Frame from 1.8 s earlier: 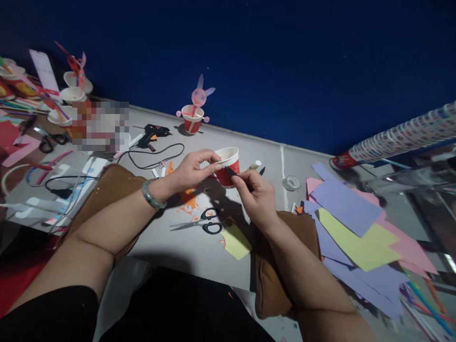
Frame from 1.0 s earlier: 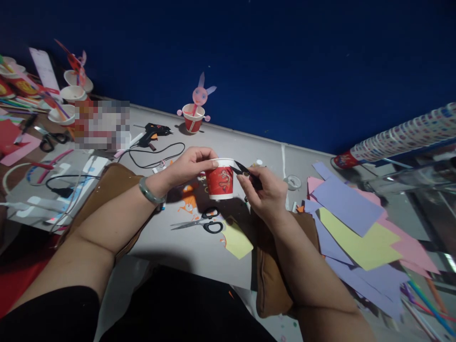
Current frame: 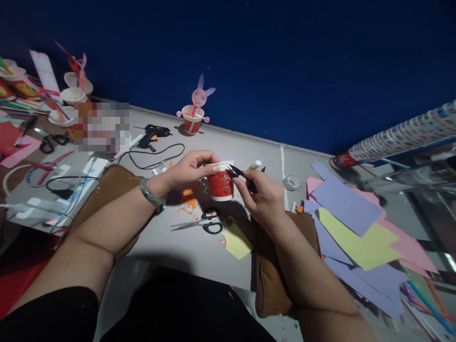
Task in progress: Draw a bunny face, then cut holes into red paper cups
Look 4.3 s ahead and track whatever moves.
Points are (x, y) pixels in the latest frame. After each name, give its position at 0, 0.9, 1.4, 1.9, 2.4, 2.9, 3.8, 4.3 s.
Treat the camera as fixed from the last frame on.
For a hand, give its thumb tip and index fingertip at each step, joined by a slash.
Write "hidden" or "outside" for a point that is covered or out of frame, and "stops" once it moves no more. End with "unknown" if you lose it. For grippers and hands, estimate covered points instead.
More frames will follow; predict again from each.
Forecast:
red paper cup: (221, 182) (228, 175) (228, 175) (229, 175) (222, 177) (215, 195) (213, 201) (213, 201)
small black snips: (241, 176) (241, 175) (241, 175) (241, 175) (243, 177) (239, 183) (235, 188) (235, 189)
left hand: (224, 168)/(218, 171) (227, 167)/(221, 171) (229, 168)/(221, 172) (228, 167)/(221, 171) (223, 164)/(217, 167) (219, 177)/(215, 179) (219, 183)/(210, 185) (219, 185)/(211, 186)
right hand: (236, 181)/(238, 177) (237, 180)/(241, 180) (238, 180)/(241, 180) (238, 180)/(241, 182) (236, 181)/(243, 180) (235, 189)/(239, 188) (233, 193)/(237, 192) (232, 194)/(237, 194)

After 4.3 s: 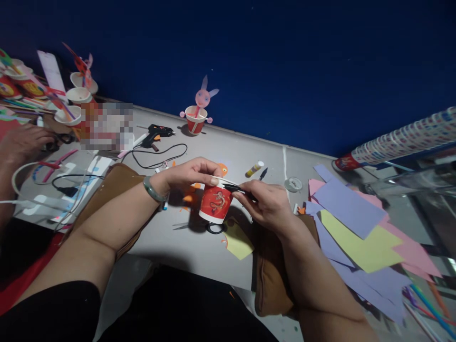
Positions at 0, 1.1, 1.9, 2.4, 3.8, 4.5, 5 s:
red paper cup: (216, 201) (216, 201) (216, 200) (220, 197) (228, 169) (223, 174) (227, 178)
small black snips: (238, 189) (238, 190) (238, 188) (238, 187) (238, 178) stops
left hand: (222, 185)/(214, 186) (222, 184)/(215, 185) (222, 183)/(214, 185) (225, 181)/(218, 183) (227, 165)/(222, 169) (223, 171)/(219, 173) (227, 169)/(221, 171)
right hand: (234, 194)/(240, 194) (234, 193)/(239, 193) (236, 192)/(241, 195) (235, 190)/(240, 194) (232, 182)/(236, 184) (234, 184)/(238, 189) (238, 182)/(240, 189)

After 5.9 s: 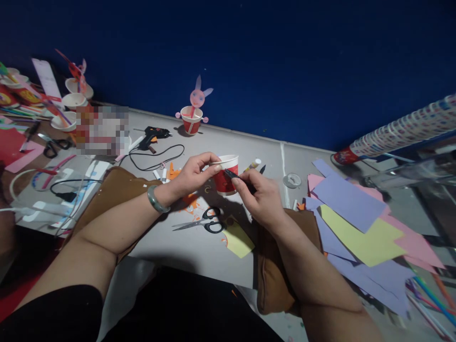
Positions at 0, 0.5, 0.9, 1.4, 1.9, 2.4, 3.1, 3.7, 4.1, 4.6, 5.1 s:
red paper cup: (226, 175) (226, 175) (225, 175) (225, 175) (226, 176) (226, 185) (228, 177) (223, 185) (224, 192) (228, 164) (231, 161)
small black snips: (237, 179) (237, 178) (236, 178) (237, 178) (253, 177) (253, 170) (248, 181) (249, 172) (248, 171) (235, 177) (236, 175)
left hand: (224, 166)/(220, 169) (224, 165)/(220, 168) (223, 165)/(220, 168) (225, 165)/(220, 168) (224, 164)/(219, 167) (226, 177)/(223, 163) (223, 172)/(221, 173) (214, 155)/(212, 160) (224, 183)/(224, 185) (224, 166)/(220, 169) (225, 169)/(218, 172)
right hand: (234, 180)/(239, 187) (234, 179)/(239, 187) (233, 179)/(238, 186) (233, 178)/(237, 185) (234, 181)/(247, 173) (241, 170)/(243, 178) (238, 181)/(239, 182) (236, 174)/(240, 183) (236, 173)/(238, 181) (229, 182)/(230, 173) (231, 180)/(233, 172)

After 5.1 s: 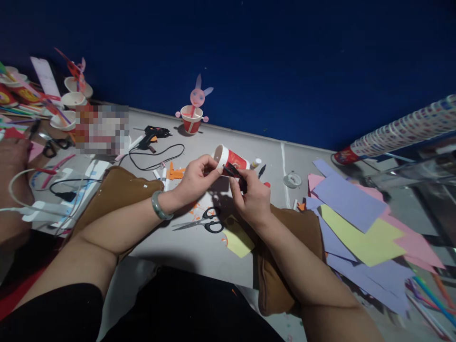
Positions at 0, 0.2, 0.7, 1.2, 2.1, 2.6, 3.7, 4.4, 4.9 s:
red paper cup: (231, 161) (231, 160) (233, 163) (232, 164) (227, 169) (227, 170) (226, 174) (221, 181) (214, 192)
small black snips: (236, 175) (236, 174) (235, 174) (234, 174) (235, 174) (235, 173) (238, 175) (238, 177) (235, 184)
left hand: (225, 169)/(218, 171) (225, 170)/(217, 173) (226, 169)/(216, 174) (225, 169)/(215, 172) (226, 166)/(217, 171) (226, 166)/(218, 171) (226, 166)/(218, 168) (223, 167)/(215, 167) (221, 179)/(213, 177)
right hand: (231, 179)/(233, 172) (232, 179)/(234, 172) (232, 180)/(233, 174) (234, 179)/(235, 176) (235, 178)/(237, 178) (235, 179)/(237, 179) (235, 179)/(237, 177) (236, 181)/(237, 175) (233, 189)/(234, 185)

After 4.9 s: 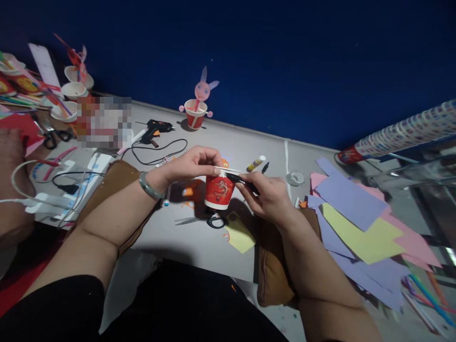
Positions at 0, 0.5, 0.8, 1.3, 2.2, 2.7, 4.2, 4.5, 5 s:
red paper cup: (219, 188) (218, 190) (219, 190) (221, 189) (226, 186) (224, 166) (227, 172) stops
small black snips: (240, 181) (238, 181) (240, 180) (249, 169) (254, 170) (235, 176) (237, 175) stops
left hand: (228, 175)/(218, 172) (227, 176)/(217, 172) (225, 174)/(217, 172) (228, 174)/(224, 175) (229, 178)/(223, 175) (227, 164)/(220, 165) (229, 168)/(221, 167) stops
right hand: (238, 185)/(239, 181) (237, 186)/(238, 184) (239, 185)/(239, 182) (236, 176)/(237, 181) (239, 171)/(241, 173) (227, 178)/(232, 177) (235, 176)/(240, 183) stops

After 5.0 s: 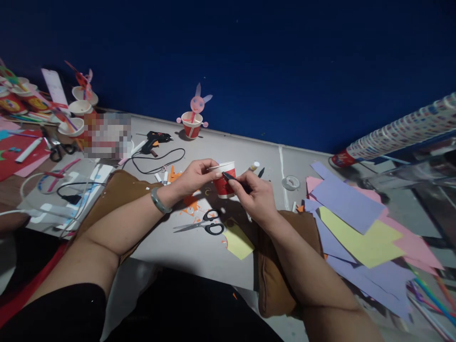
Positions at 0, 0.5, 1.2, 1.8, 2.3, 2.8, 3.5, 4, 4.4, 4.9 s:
small black snips: (234, 181) (234, 180) (234, 180) (235, 179) (243, 182) (243, 174) (240, 180) stops
left hand: (225, 173)/(218, 174) (224, 173)/(219, 174) (225, 172)/(219, 174) (225, 172)/(219, 173) (224, 172)/(218, 173) (222, 167)/(218, 165) (217, 172)/(217, 172) (213, 172)/(216, 173) (216, 174)/(214, 172) (217, 172)/(213, 172)
right hand: (230, 180)/(236, 188) (231, 180)/(236, 187) (230, 180)/(235, 186) (231, 180)/(235, 186) (237, 182)/(241, 185) (232, 174)/(235, 170) (222, 185)/(230, 169) stops

